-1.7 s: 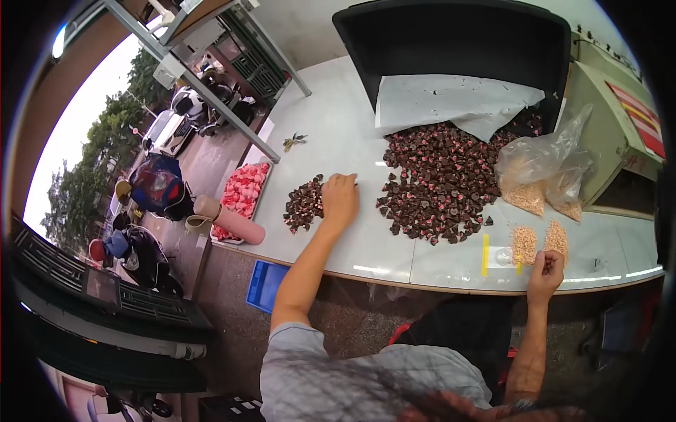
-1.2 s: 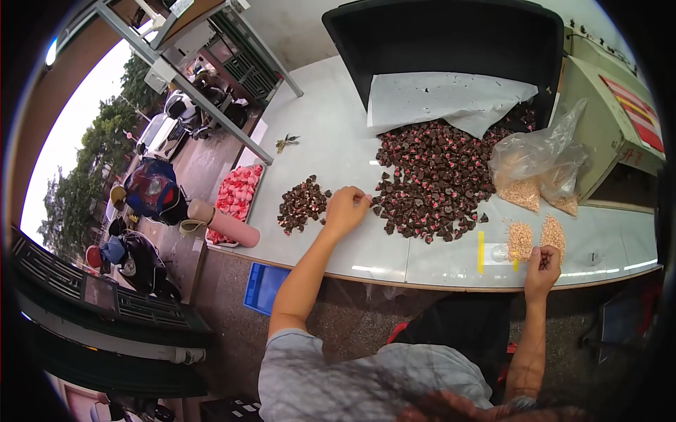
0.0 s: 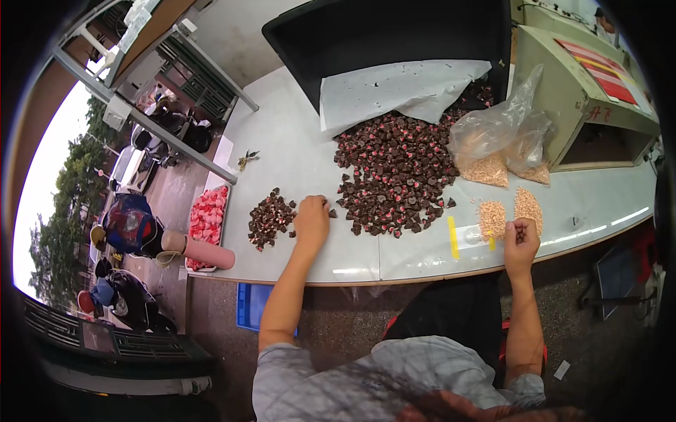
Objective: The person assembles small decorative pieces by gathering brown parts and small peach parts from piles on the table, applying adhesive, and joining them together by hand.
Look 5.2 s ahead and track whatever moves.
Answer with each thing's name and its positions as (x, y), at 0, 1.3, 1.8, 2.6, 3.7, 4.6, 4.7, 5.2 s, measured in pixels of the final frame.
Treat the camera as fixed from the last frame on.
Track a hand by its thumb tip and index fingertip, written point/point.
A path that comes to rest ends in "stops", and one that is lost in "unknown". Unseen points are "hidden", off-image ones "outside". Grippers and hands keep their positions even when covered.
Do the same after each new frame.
small brown cone-shaped piece: hidden (432, 241) (442, 247) (441, 253) (444, 255) stops
tiny peach part: hidden hidden hidden (494, 237) (450, 252) (477, 235) hidden hidden
left hand: (328, 205)/(323, 200) (436, 236)/(440, 234) (441, 245)/(447, 238) (441, 253)/(447, 249) (446, 255)/(448, 255) (445, 256)/(452, 252) stops
right hand: (509, 222)/(513, 226) (500, 247)/(494, 238) (497, 246)/(496, 241) (495, 243)/(497, 244) (455, 257)/(458, 251) (479, 241)/(482, 239) (484, 235)/(487, 233) (484, 233)/(486, 230)

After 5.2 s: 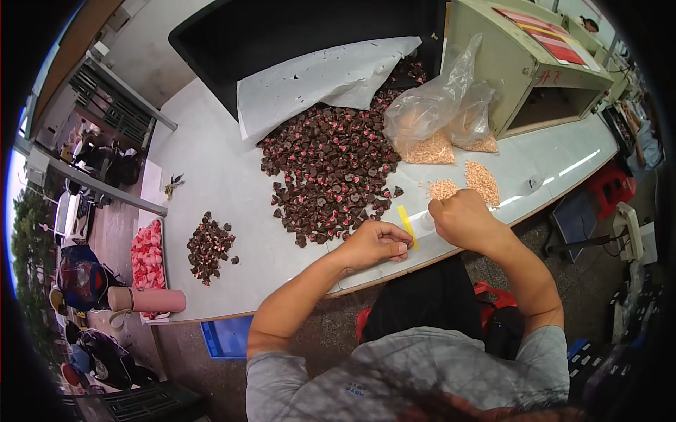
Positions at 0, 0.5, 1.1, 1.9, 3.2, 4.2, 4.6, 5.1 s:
small brown cone-shaped piece: (407, 246) (407, 241) (406, 243) (405, 240) (406, 244) (408, 252) (408, 252) (410, 265)
left hand: (406, 247)/(410, 239) (404, 243)/(410, 235) (403, 241)/(408, 234) (402, 241)/(407, 233) (405, 245)/(409, 238) (406, 249)/(410, 249) (406, 246)/(409, 248) (406, 256)/(408, 259)
right hand: (442, 218)/(444, 214) (439, 222)/(443, 219) (418, 242)/(421, 239) (421, 236)/(426, 232) (483, 207)/(486, 206) (421, 252)/(416, 243) (419, 251)/(417, 242) (418, 257)/(419, 252)

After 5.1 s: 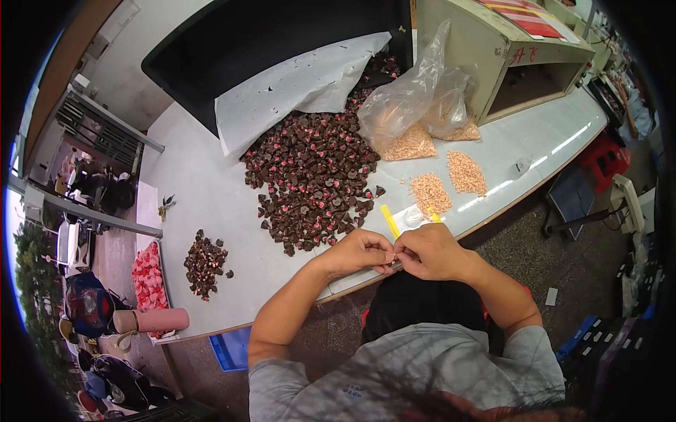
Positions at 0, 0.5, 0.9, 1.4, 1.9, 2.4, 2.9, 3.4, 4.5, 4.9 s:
small brown cone-shaped piece: (396, 264) (398, 263) (393, 247) (391, 241) (390, 241) (390, 242) (390, 248) (294, 209) hidden hidden
small brown cone-shaped piece: hidden hidden hidden hidden hidden hidden hidden hidden (285, 257) (309, 255)
left hand: (391, 256)/(394, 258) (392, 256)/(395, 256) (391, 248)/(397, 243) (387, 241)/(394, 235) (385, 240)/(393, 234) (385, 242)/(393, 236) (387, 246)/(394, 241) (294, 211)/(289, 198) (292, 262)/(284, 252) (318, 261)/(314, 248)
right hand: (403, 256)/(403, 250) (404, 255)/(407, 250) (423, 218)/(427, 215) (422, 214)/(426, 212) (398, 239)/(403, 235) (398, 234)/(407, 227) (406, 232)/(412, 224) (455, 193)/(458, 192) (454, 195)/(456, 194) (455, 212)/(450, 206)

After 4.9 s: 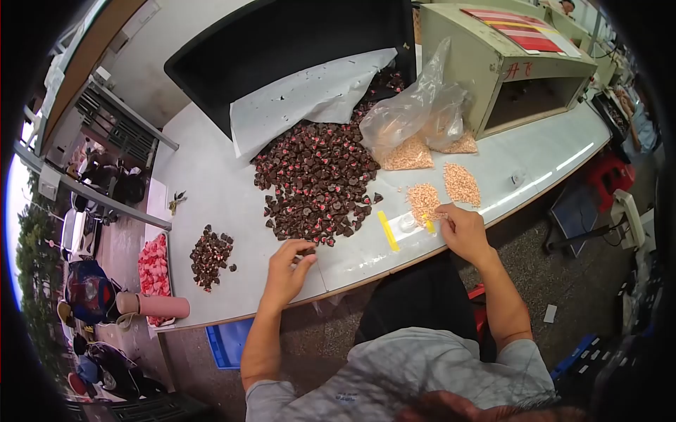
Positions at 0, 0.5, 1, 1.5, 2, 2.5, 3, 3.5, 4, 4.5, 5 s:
small brown cone-shaped piece: (307, 251) (380, 246) (379, 251) (383, 250) (385, 249) (387, 256) (385, 246) stops
tiny peach part: hidden hidden (439, 219) (388, 245) (388, 245) (387, 251) (386, 247) (386, 243) (385, 239) hidden hidden
left hand: (315, 257)/(312, 245) (380, 254)/(385, 245) (378, 252)/(384, 247) (382, 250)/(386, 249) (383, 249)/(385, 248) (384, 253)/(386, 253) (383, 248)/(388, 242) stops
right hand: (446, 219)/(442, 213) (447, 225)/(447, 220) (442, 225)/(445, 224) (391, 246)/(393, 240) (396, 247)/(397, 241) (393, 252)/(395, 248) (416, 221)/(420, 217) (414, 219)/(416, 218) (393, 242)/(395, 238) (389, 244)/(393, 241) (444, 209)/(443, 208)

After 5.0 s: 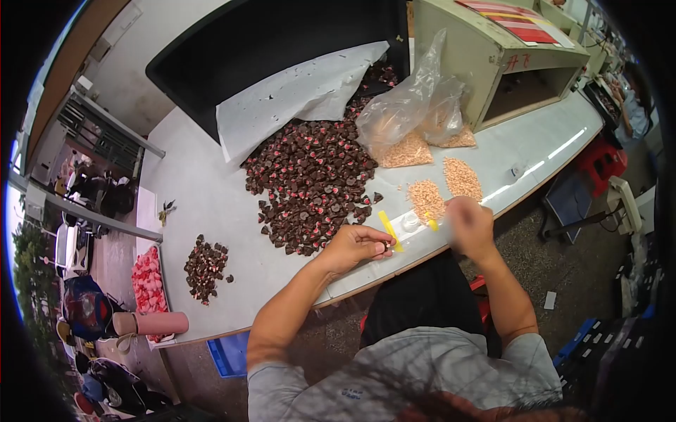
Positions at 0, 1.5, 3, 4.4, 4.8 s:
left hand: (384, 247)/(389, 238) (387, 255)/(392, 252) (389, 252)/(395, 245) stops
right hand: (449, 207)/(449, 205) (395, 251)/(400, 247) (420, 221)/(424, 218) (396, 242)/(403, 238) (389, 245)/(400, 237)

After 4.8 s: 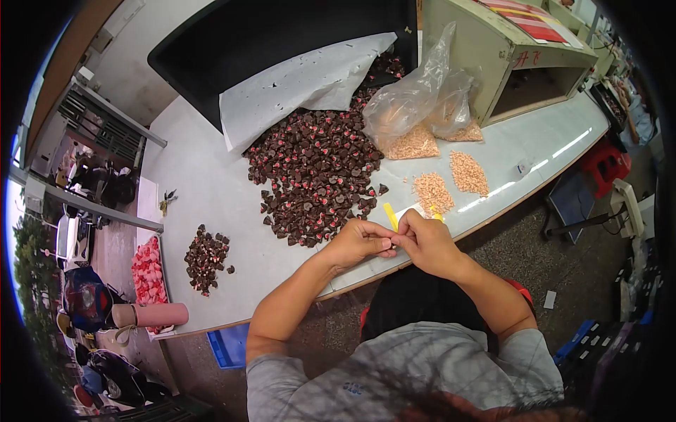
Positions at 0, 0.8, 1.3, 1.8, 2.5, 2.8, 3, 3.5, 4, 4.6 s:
small brown cone-shaped piece: (393, 246) (258, 208) hidden hidden hidden hidden hidden hidden hidden hidden
small brown cone-shaped piece: hidden hidden hidden hidden (252, 232) (330, 237) (367, 236) (384, 251) (389, 252) (395, 254)
left hand: (390, 243)/(397, 238) (264, 215)/(252, 200) (257, 229)/(256, 216) (255, 233)/(248, 229) (258, 237)/(253, 230) (323, 241)/(325, 228) (370, 244)/(374, 234) (386, 258)/(391, 249) (390, 258)/(396, 249) (393, 251)/(397, 251)
right hand: (394, 239)/(405, 230) (457, 194)/(459, 191) (454, 196)/(457, 195) (453, 196)/(455, 195) (454, 206)/(456, 203) (448, 217)/(446, 213) (450, 219)/(449, 214) (447, 217)/(449, 214) (444, 220)/(448, 219) (399, 249)/(404, 248)

